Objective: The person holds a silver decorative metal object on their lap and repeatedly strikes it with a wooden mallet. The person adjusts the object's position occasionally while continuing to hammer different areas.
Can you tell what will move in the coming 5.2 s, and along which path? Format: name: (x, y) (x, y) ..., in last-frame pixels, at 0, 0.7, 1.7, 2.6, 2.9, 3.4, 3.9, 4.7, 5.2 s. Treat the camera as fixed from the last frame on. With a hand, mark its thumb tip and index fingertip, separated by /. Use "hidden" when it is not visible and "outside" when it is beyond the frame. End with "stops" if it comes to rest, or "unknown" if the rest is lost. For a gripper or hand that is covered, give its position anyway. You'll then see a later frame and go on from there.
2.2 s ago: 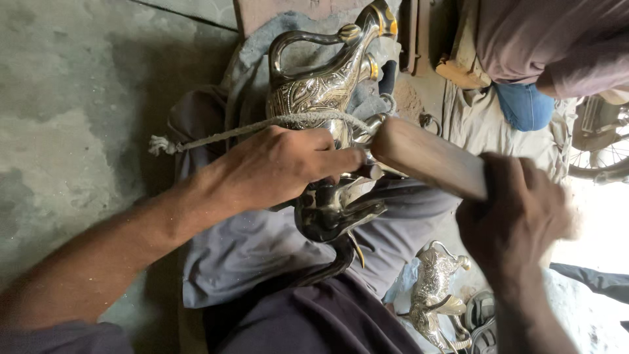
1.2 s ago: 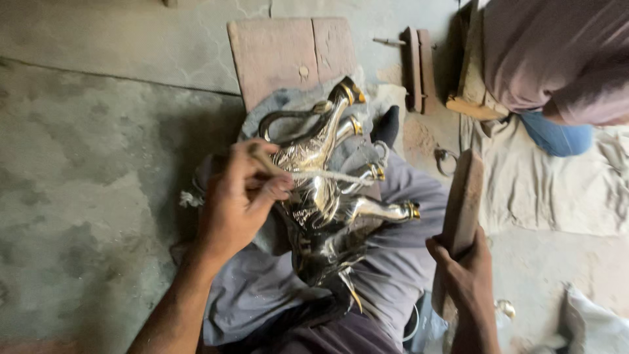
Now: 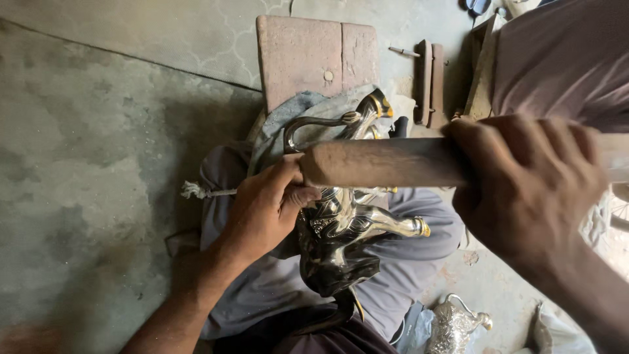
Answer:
wooden mallet stick: (457, 162) (436, 123) (440, 149) (418, 162) (417, 165) (511, 178) (473, 154) (449, 171) (442, 181)
small engraving chisel: (305, 183) (324, 175) (320, 190) (319, 195) (318, 197) (339, 197) (341, 193) (330, 207) hidden
left hand: (321, 190)/(310, 160) (336, 191)/(323, 171) (335, 198)/(323, 190) (326, 201)/(322, 199) (330, 201)/(322, 201) (343, 207)/(346, 189) (344, 206)/(340, 187) (339, 211)/(334, 196) (337, 209)/(326, 197)
right hand: (469, 155)/(464, 124) (466, 142)/(463, 103) (460, 142)/(435, 118) (412, 146)/(409, 129) (444, 155)/(425, 131) (493, 186)/(494, 167) (483, 165)/(457, 144) (473, 157)/(449, 143) (468, 172)/(443, 156)

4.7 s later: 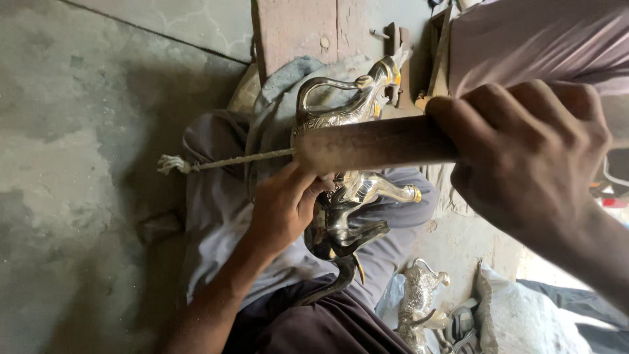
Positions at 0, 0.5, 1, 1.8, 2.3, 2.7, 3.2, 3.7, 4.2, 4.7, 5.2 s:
wooden mallet stick: (442, 138) (438, 146) (420, 157) (419, 172) (444, 143) (437, 158) (431, 171) (414, 209) (410, 197) (417, 193) (397, 211)
small engraving chisel: (324, 180) hidden hidden hidden (322, 180) (315, 185) (307, 190) (299, 196) hidden hidden hidden
left hand: (333, 183)/(329, 169) (327, 183)/(316, 171) (325, 188)/(319, 187) (318, 194)/(310, 195) (333, 185)/(324, 175) (337, 190)/(334, 178) (319, 190)/(317, 181) (331, 223)/(331, 204) (338, 217)/(340, 215) (325, 214)/(316, 205) (330, 218)/(327, 217)
right hand: (463, 124)/(444, 111) (461, 138)/(440, 123) (436, 143)/(431, 128) (408, 152)/(422, 142) (463, 143)/(456, 132) (457, 142)/(452, 126) (441, 153)/(444, 138) (426, 165)/(425, 153) (446, 183)/(425, 154) (415, 181)/(408, 165) (417, 197)/(400, 172)

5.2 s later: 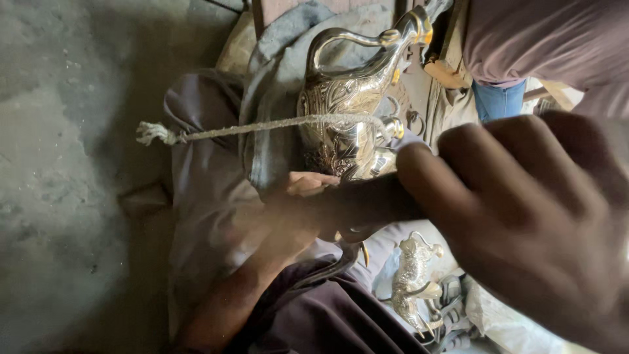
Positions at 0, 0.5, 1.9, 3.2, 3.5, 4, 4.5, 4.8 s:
wooden mallet stick: (413, 195) (476, 174) (373, 198) (324, 112) (348, 128) (353, 143) (354, 151) (357, 151)
small engraving chisel: hidden (174, 193) (127, 138) (360, 147) (357, 164) (383, 208) (365, 221) (376, 219)
flat grey-brown sharpening stone: (143, 200) (143, 200) hidden (350, 143) (357, 154) (361, 159) (355, 174) (361, 175)
left hand: (330, 192)/(326, 192) (200, 193)/(188, 189) (151, 128)/(127, 99) (337, 153)/(363, 136) (334, 138)/(371, 104) (343, 164)/(374, 131) (341, 196)/(368, 153) (351, 200)/(379, 153)
right hand: (436, 180)/(421, 152) (443, 191)/(463, 179) (353, 207)/(372, 197) (333, 193)/(364, 150) (361, 199)/(425, 132) (379, 217)/(388, 193) (369, 237)/(371, 208) (375, 231)/(381, 206)

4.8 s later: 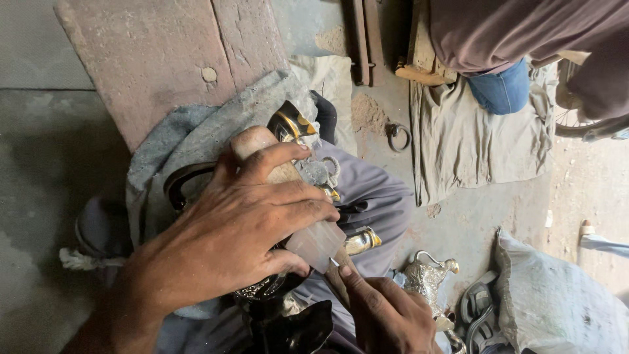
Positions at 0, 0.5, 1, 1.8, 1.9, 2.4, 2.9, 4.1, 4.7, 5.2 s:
wooden mallet stick: (305, 218) (325, 214) (327, 210) (318, 213) (317, 213) (312, 216) (302, 222) (314, 208) (321, 211) (316, 207)
small engraving chisel: (348, 277) (369, 266) (362, 234) (360, 253) (349, 230) (368, 262) (355, 278) (351, 234) (363, 251) (349, 223)
flat grey-brown sharpening stone: (314, 242) (330, 237) (330, 229) (326, 231) (322, 229) (322, 234) (319, 243) (324, 230) (329, 230) (324, 225)
left hand: (304, 275)/(328, 217) (321, 264)/(352, 201) (329, 260)/(360, 197) (320, 252)/(355, 194) (318, 250)/(352, 195) (312, 256)/(343, 209) (309, 266)/(333, 216) (319, 251)/(353, 198) (325, 248)/(359, 190) (321, 243)/(353, 183)
right hand: (352, 287)/(348, 266) (370, 258)/(364, 241) (373, 249)/(364, 232) (363, 253)/(355, 242) (363, 253)/(354, 238) (364, 272)/(364, 245) (358, 289)/(357, 264) (362, 248)/(359, 235) (365, 249)/(365, 238) (363, 241)/(360, 228)

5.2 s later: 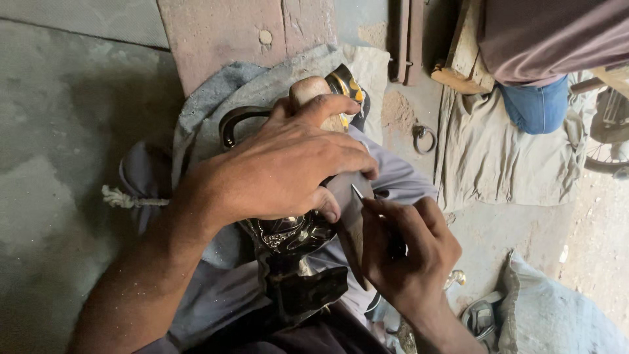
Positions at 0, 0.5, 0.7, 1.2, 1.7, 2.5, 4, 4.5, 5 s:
wooden mallet stick: (339, 185) (344, 184) (342, 179) (343, 162) (343, 162) (427, 146) (424, 105) (404, 129) (394, 194)
small engraving chisel: (368, 206) (380, 231) (368, 187) (416, 285) outside (254, 168) (286, 149) (312, 164) (315, 181)
flat grey-brown sharpening stone: (349, 195) (353, 195) (348, 189) (49, 230) (118, 306) stops
left hand: (339, 219)/(378, 167) (343, 212)/(382, 172) (336, 202)/(377, 162) (74, 212)/(50, 216) outside (284, 182)/(262, 160) (296, 176)/(283, 140) (311, 190)/(307, 159) (299, 194)/(316, 176)
right hand: (378, 226)/(378, 212) (383, 225)/(383, 212) (378, 202)/(379, 190) (434, 256)/(448, 226) outside/(333, 335) (386, 201)/(409, 159) (417, 133)/(419, 97) (413, 156)/(409, 128) (407, 210)/(409, 188)

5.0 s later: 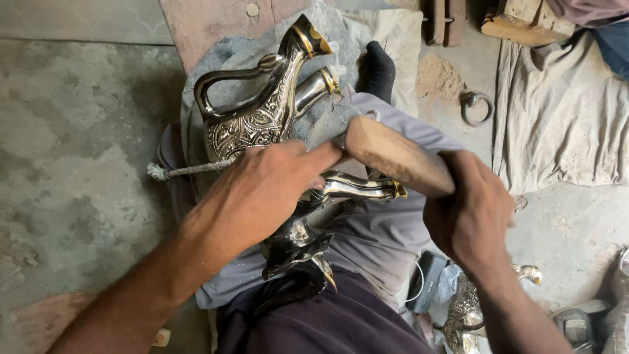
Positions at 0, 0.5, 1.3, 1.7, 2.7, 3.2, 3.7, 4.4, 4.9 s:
wooden mallet stick: (418, 167) (476, 156) (453, 144) (424, 167) (416, 60) (424, 54) (427, 104) (428, 95) (358, 198)
small engraving chisel: (329, 155) (261, 146) (315, 158) (299, 151) (264, 138) (291, 122) (295, 135) (262, 155) hidden
left hand: (313, 169)/(332, 151) (286, 159)/(264, 141) (313, 176)/(318, 146) (308, 170)/(308, 141) (289, 150)/(262, 131) (305, 149)/(286, 116) (309, 154)/(290, 125) (282, 159)/(264, 150) (268, 180)/(249, 174)
right hand: (442, 188)/(443, 162) (451, 192)/(466, 166) (438, 179)/(442, 153) (444, 185)/(446, 156) (452, 97)/(457, 58) (429, 87)/(416, 54) (442, 99)/(430, 77) (423, 92)/(416, 60) (366, 166)/(394, 127)

